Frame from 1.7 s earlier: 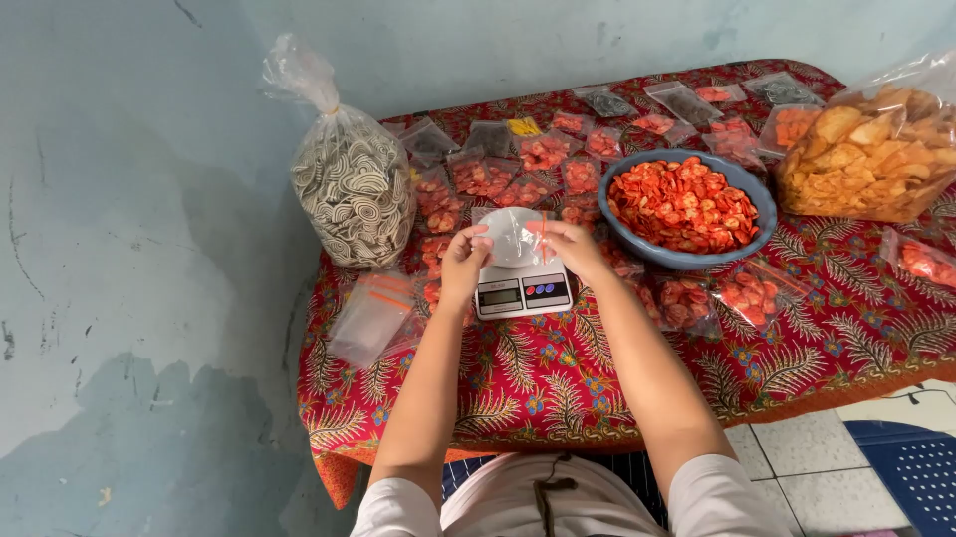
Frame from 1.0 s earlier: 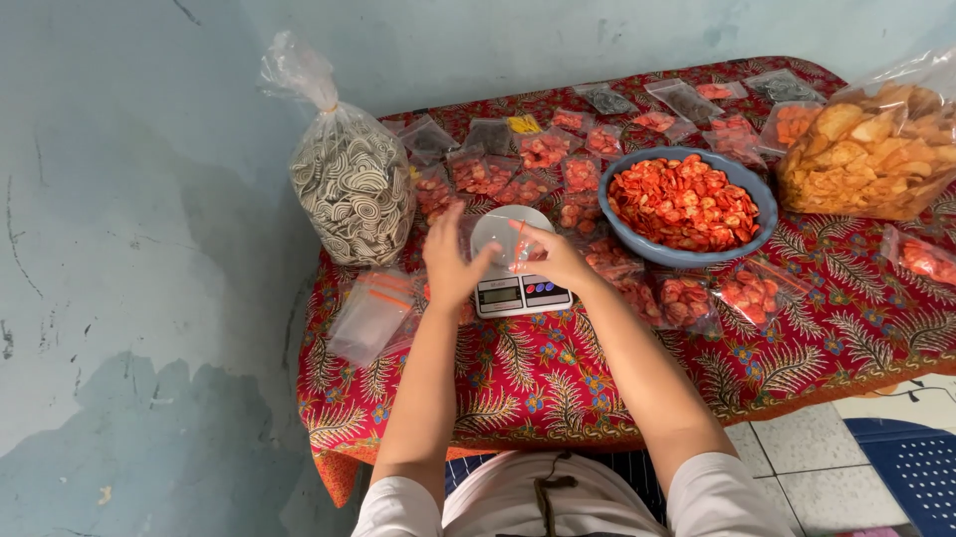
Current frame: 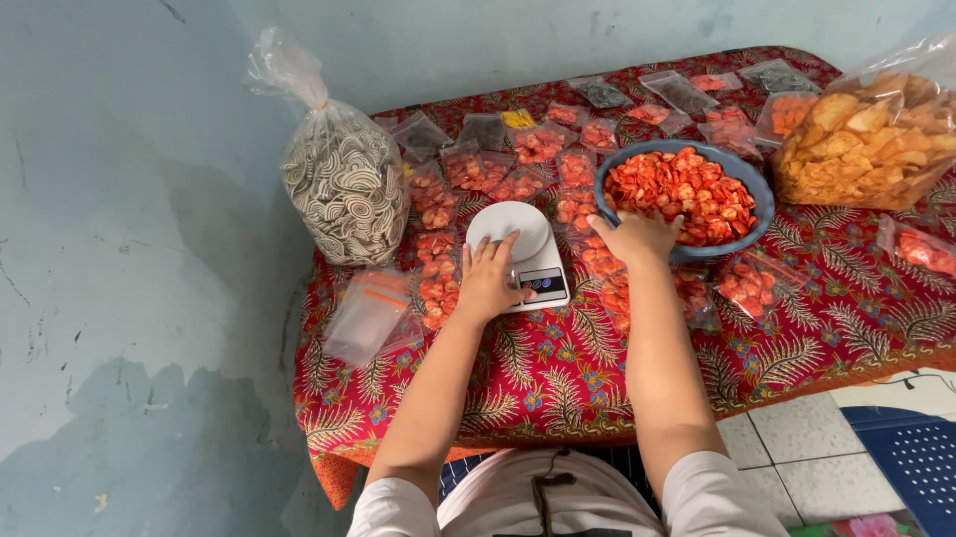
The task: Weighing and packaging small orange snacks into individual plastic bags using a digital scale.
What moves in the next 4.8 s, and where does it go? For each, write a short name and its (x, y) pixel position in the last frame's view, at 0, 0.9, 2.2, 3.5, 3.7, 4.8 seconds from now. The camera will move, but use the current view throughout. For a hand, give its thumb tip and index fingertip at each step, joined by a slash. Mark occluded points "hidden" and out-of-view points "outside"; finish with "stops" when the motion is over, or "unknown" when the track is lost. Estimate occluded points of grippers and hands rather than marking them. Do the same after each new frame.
small clear zip bag with red seal: (505, 268) (502, 267) (504, 263) (510, 257) (506, 258) (505, 247)
pinch of orange snack chips: hidden (610, 195) hidden hidden (507, 244) (519, 246)
left hand: (532, 300)/(518, 232) (522, 291)/(509, 226) (509, 270)/(486, 211) (516, 277)/(513, 235) (514, 268)/(505, 230) (477, 232)/(455, 213)
right hand: (591, 214)/(617, 217) (608, 193)/(611, 182) (491, 261)/(491, 258) (508, 263)/(506, 249) (505, 253)/(503, 240) (512, 244)/(514, 235)

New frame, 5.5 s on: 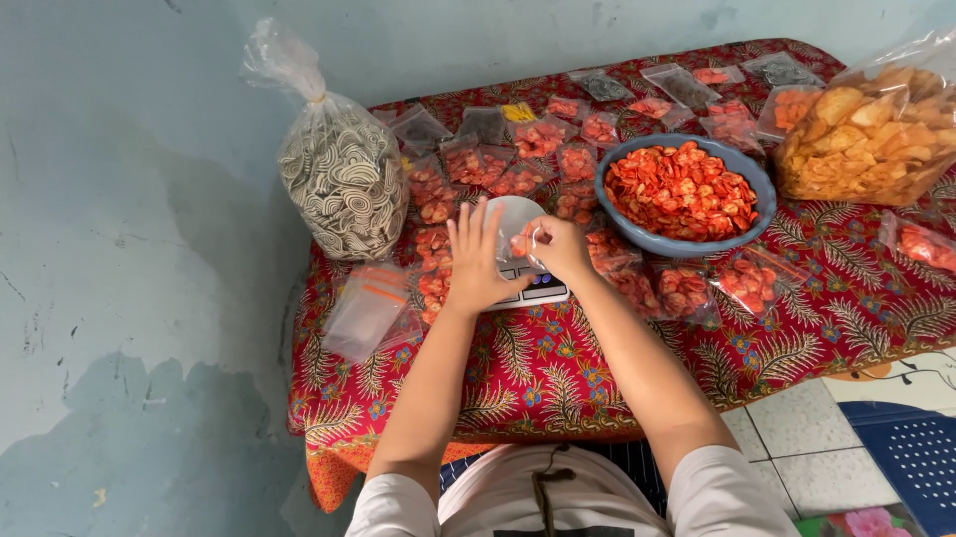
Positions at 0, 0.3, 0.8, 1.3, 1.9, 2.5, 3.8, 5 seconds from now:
small clear zip bag with red seal: (517, 249) (520, 242) (522, 248) (515, 237) (507, 241) (499, 246) (508, 249) (467, 236)
left hand: (529, 281)/(500, 206) (517, 258)/(512, 220) (522, 263)/(518, 236) (521, 258)/(517, 241) (529, 266)/(534, 237) (479, 238)/(487, 239) (535, 286)/(492, 207) (483, 230)/(466, 214)
right hand: (515, 240)/(522, 236) (515, 254)/(517, 226) (512, 256)/(518, 251) (512, 254)/(504, 248) (513, 257)/(511, 249) (502, 246)/(506, 235) (511, 247)/(504, 232) (633, 180)/(626, 163)

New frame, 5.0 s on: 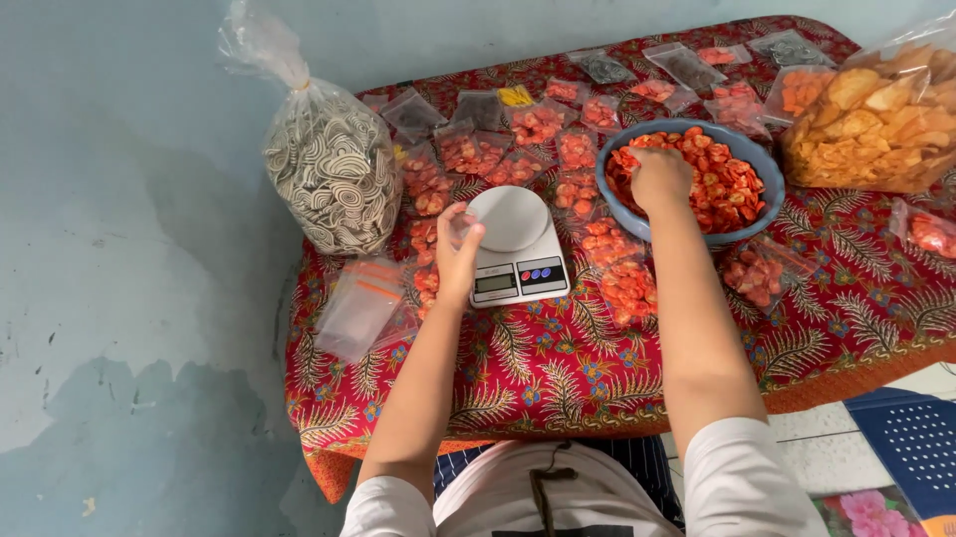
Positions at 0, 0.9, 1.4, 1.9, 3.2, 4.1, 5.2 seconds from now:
small clear zip bag with red seal: (465, 230) (492, 262) (499, 276) (493, 279) (505, 216) (478, 204) (511, 224)
pinch of orange snack chips: hidden (615, 164) (512, 223) (491, 258) hidden hidden hidden
left hand: (481, 223)/(463, 206) (457, 229)/(518, 221) (477, 245)/(544, 249) (470, 243)/(527, 249) (508, 237)/(510, 223) (494, 231)/(485, 213) (516, 244)/(522, 242)
right hand: (636, 168)/(629, 150) (620, 171)/(621, 160) (517, 226)/(510, 217) (496, 255)/(487, 238) (504, 186)/(501, 174) (646, 162)/(642, 158) (637, 176)/(638, 171)

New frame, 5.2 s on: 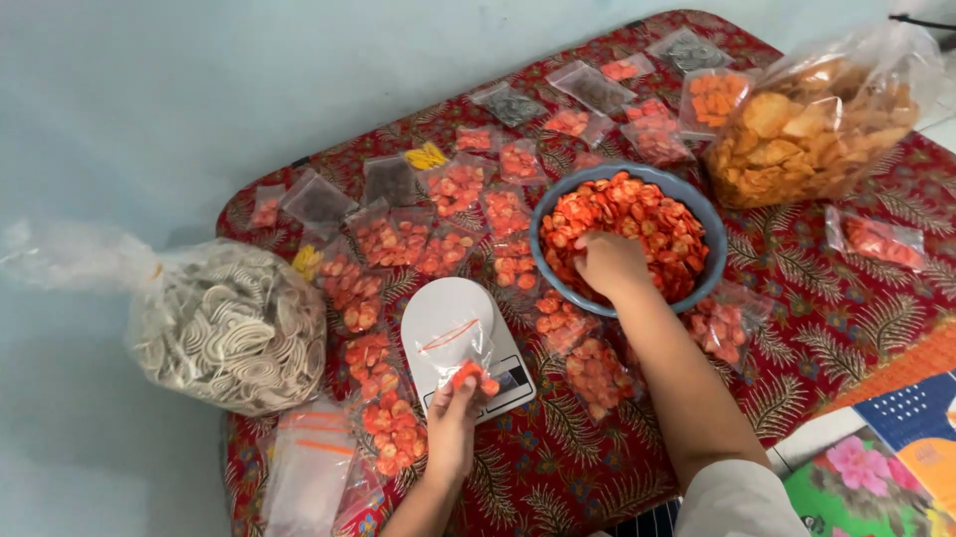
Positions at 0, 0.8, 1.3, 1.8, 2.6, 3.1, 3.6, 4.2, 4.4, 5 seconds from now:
small clear zip bag with red seal: (459, 355) (434, 345) (427, 341) (437, 344) (443, 359) (469, 374) (469, 376) (460, 372) (458, 369) (426, 352)
pinch of orange snack chips: hidden hidden hidden hidden (554, 247) (468, 335) (470, 352) hidden hidden hidden
left hand: (470, 382)/(476, 369) (446, 373)/(453, 365) (437, 371)/(441, 355) (447, 375)/(440, 342) (433, 381)/(440, 350) (453, 393)/(462, 358) (451, 392)/(462, 358) (477, 398)/(448, 344) (484, 397)/(470, 356) (449, 372)/(439, 350)
right hand: (579, 256)/(578, 245) (570, 250)/(566, 246) (562, 249)/(568, 249) (558, 257)/(555, 253) (554, 251)/(557, 237) (465, 340)/(465, 327) (474, 350)/(469, 339) (473, 357)/(471, 348) (457, 372)/(461, 368) (570, 257)/(570, 239)

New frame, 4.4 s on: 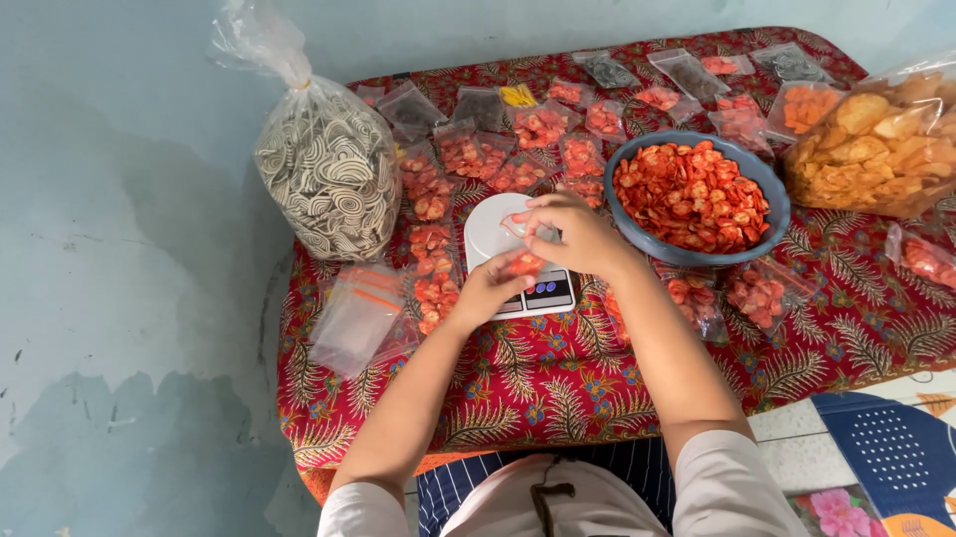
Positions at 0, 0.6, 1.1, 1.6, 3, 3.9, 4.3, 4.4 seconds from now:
small clear zip bag with red seal: (523, 246) (489, 239) (486, 238) (516, 246) (484, 227) (501, 240) (521, 252) (532, 260)
left hand: (536, 282)/(531, 248) (506, 260)/(500, 242) (503, 257)/(501, 236) (518, 275)/(514, 244) (513, 262)/(491, 228) (519, 268)/(515, 232) (525, 274)/(529, 241) (532, 281)/(539, 247)
right hand: (527, 240)/(531, 239) (637, 200)/(640, 186) (646, 203)/(644, 196) (610, 182)/(606, 170) (649, 215)/(649, 204) (647, 205)/(652, 196) (638, 183)/(645, 173) (622, 187)/(622, 174)

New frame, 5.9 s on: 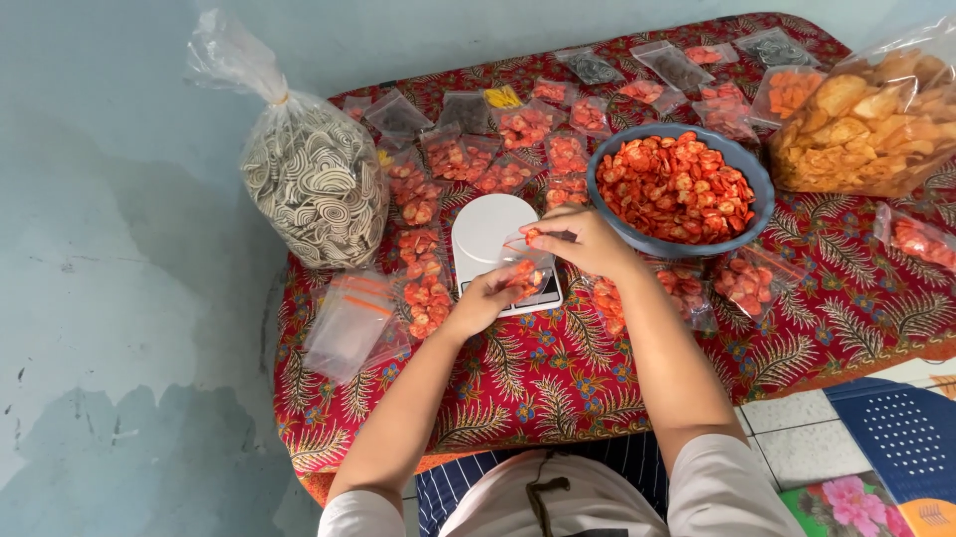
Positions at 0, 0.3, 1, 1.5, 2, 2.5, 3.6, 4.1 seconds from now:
small clear zip bag with red seal: (524, 267) (523, 271) (520, 270) (492, 254) (493, 250) (488, 254) (502, 257) (512, 265)
pinch of orange snack chips: hidden hidden hidden hidden hidden hidden (633, 198) (574, 201)
left hand: (524, 289)/(531, 267) (525, 289)/(533, 271) (526, 292)/(530, 285) (519, 279)/(518, 265) (498, 260)/(502, 239) (508, 271)/(501, 239) (509, 268)/(507, 245) (512, 277)/(512, 249)
right hand: (530, 244)/(526, 230) (527, 255)/(523, 234) (517, 258)/(520, 248) (603, 182)/(597, 173) (620, 219)/(627, 202) (621, 213)/(628, 201) (632, 192)/(634, 179) (570, 200)/(577, 181)

